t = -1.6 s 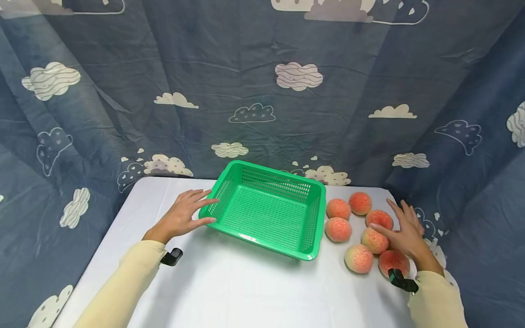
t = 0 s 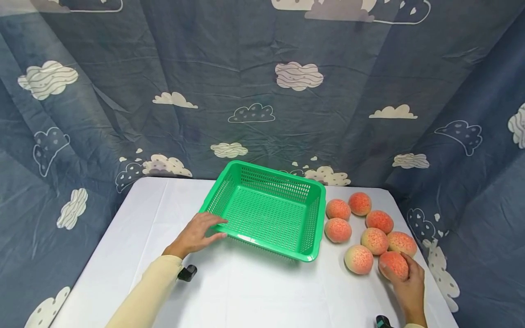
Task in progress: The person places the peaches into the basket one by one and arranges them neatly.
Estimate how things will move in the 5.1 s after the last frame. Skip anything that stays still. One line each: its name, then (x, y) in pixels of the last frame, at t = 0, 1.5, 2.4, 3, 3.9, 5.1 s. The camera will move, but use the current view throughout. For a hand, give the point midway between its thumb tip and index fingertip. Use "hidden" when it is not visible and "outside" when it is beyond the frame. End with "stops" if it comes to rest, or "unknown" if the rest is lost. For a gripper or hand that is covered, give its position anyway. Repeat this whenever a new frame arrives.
pink-orange peach: (393, 265) (394, 266) (400, 260) (382, 232) (319, 192) (264, 179)
left hand: (235, 228) (221, 214) (213, 207) stops
right hand: (400, 256) (402, 258) (411, 254) (390, 226) (327, 189) (272, 176)

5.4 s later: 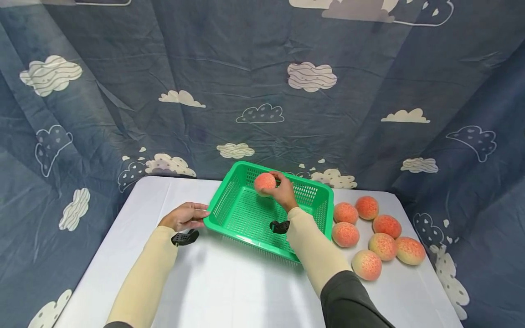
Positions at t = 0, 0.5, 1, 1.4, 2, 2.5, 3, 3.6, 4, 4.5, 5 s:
pink-orange peach: (265, 184) (254, 189) (251, 193) stops
right hand: (273, 181) (262, 185) (259, 189) (256, 188) (253, 186) (255, 188) (270, 182) (307, 180) (346, 188) (394, 207) (419, 233)

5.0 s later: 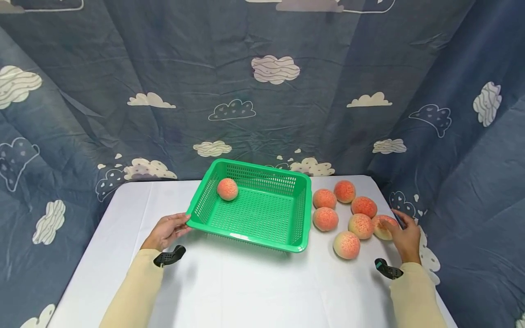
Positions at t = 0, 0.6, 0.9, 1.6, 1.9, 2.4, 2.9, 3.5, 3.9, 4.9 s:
oval pink-yellow peach: (385, 227) (386, 227) (386, 227) (386, 210) (371, 201) (342, 187) (312, 177) (278, 173) (264, 177) (250, 192)
right hand: (392, 212) (391, 223) (393, 222) (395, 204) (378, 194) (349, 181) (319, 174) (286, 170) (271, 175) (257, 188)

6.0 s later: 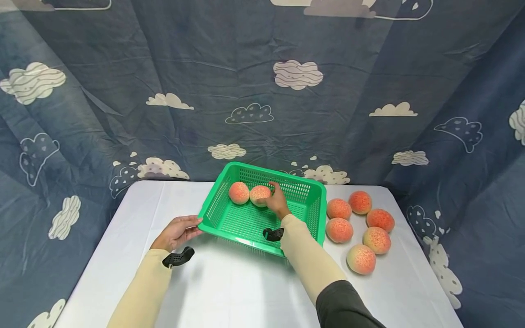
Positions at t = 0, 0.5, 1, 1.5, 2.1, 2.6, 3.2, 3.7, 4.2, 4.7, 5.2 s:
pink and pale yellow peach: (361, 260) (361, 260) (361, 260) (361, 260) (361, 260) (361, 259) (361, 260) (359, 252) (355, 234) (333, 209) (305, 191)
right hand: (270, 190) (286, 188) (323, 192) (359, 213) (372, 244) (367, 253) (367, 256) (366, 248) (361, 229) (339, 205) (311, 187)

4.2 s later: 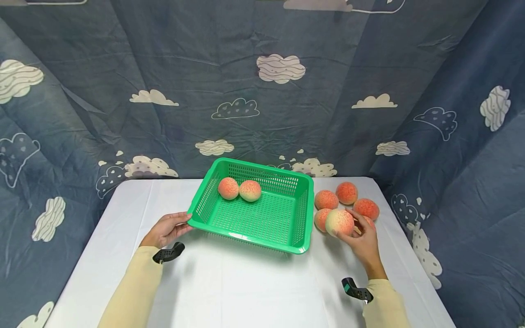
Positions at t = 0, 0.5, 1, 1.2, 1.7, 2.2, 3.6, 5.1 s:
pink and pale yellow peach: (340, 223) (318, 199) (291, 183) (286, 179) (274, 184) (271, 192) (270, 196) (271, 196)
right hand: (346, 219) (325, 196) (298, 180) (291, 176) (280, 181) (275, 189) (274, 194) (332, 203)

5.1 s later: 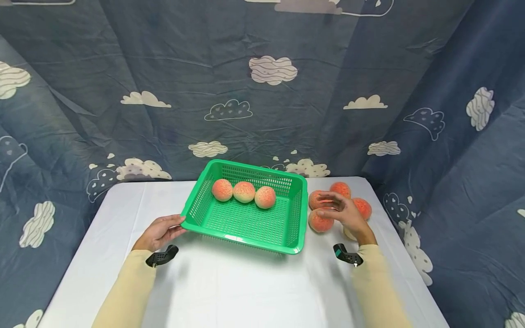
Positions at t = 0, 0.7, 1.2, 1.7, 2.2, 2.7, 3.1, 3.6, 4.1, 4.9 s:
speckled pink-yellow peach: (351, 231) (351, 231) (355, 228) (355, 228) (356, 227) (355, 228) (348, 221) (327, 204) (295, 192) (247, 188)
right hand: (325, 203) (369, 214) (363, 221) (364, 222) (362, 222) (363, 221) (357, 213) (334, 198) (303, 186) (254, 183)

